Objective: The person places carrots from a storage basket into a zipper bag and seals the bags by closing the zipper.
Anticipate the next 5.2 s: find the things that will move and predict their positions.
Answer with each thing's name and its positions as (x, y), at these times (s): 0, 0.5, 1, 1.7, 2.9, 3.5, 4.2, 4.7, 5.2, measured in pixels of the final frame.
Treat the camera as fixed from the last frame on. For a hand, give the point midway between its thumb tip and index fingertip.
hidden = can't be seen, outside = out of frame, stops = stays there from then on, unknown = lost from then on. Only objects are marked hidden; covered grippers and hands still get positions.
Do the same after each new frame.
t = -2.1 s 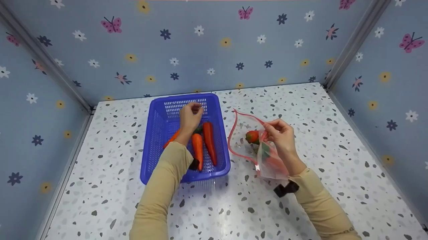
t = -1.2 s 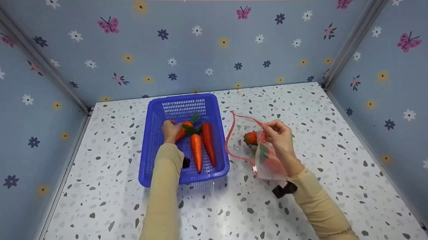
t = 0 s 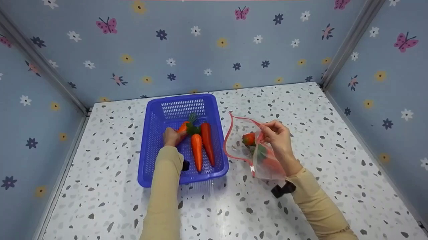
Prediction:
orange carrot with light green stalks: (181, 132) (180, 129) (179, 127) (188, 123) (219, 138) (234, 142) (235, 141) (238, 144) (245, 147)
left hand: (179, 130) (176, 127) (174, 123) (181, 118) (213, 136) (228, 140) (229, 137) (232, 141) (241, 145)

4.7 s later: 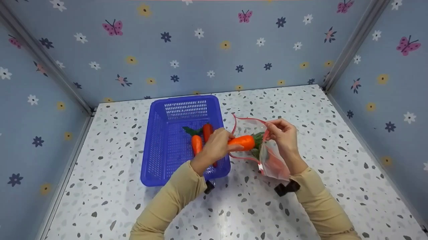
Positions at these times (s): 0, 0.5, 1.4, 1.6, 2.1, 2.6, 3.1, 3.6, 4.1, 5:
orange carrot with light green stalks: (240, 144) (247, 147) (247, 155) stops
left hand: (234, 142) (243, 145) (237, 130) (226, 129) (219, 144) (221, 143) (208, 130) (198, 130) (195, 134) (197, 142)
right hand: (262, 121) (260, 119) (264, 116) stops

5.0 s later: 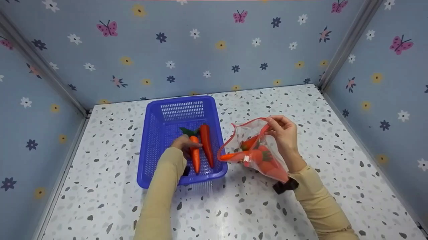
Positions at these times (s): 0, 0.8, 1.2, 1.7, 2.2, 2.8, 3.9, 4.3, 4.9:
orange carrot with dark green leaves: (195, 152) (194, 145) (198, 138) (206, 136) (215, 139) (231, 141) (249, 143) (251, 145) (247, 147)
left hand: (194, 143) (191, 136) (193, 128) (204, 121) (216, 124) (234, 133) (244, 144) (246, 135) (232, 132)

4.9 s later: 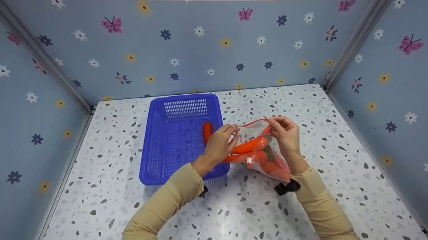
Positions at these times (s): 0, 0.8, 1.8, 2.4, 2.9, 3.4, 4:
left hand: (235, 131) (210, 133) (208, 143) (208, 143) (205, 144) (200, 138) (201, 130)

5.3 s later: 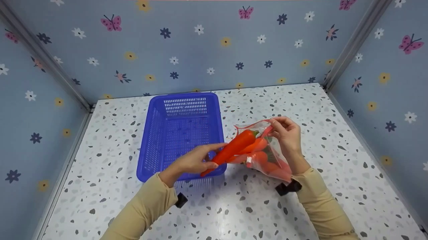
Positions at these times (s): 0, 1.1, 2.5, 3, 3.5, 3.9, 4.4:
clear zipper bag with red seal: (260, 149) (260, 150) (262, 150) (259, 147) (257, 144) stops
dark red-orange carrot: (231, 149) (246, 150) hidden hidden hidden hidden hidden
left hand: (219, 151) (238, 140) (234, 126) (233, 128) (228, 121) (220, 116) (221, 114)
right hand: (266, 117) (266, 118) (269, 115) (266, 109) (265, 107) (275, 111) (283, 133)

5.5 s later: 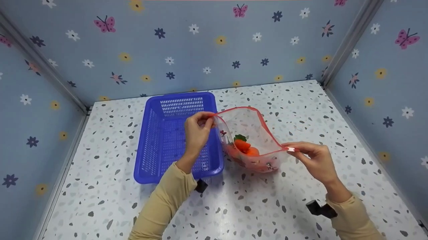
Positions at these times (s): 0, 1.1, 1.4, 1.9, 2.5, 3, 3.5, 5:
clear zipper bag with red seal: (249, 140) (250, 139) (244, 139) (241, 141) (241, 143) (249, 146) (259, 148) hidden
left hand: (209, 114) (249, 118) (268, 124) (266, 124) (264, 127) (262, 126) (242, 123) unknown
right hand: (283, 147) (273, 128) (267, 128) (263, 130) (266, 130) (279, 123) (301, 115) unknown

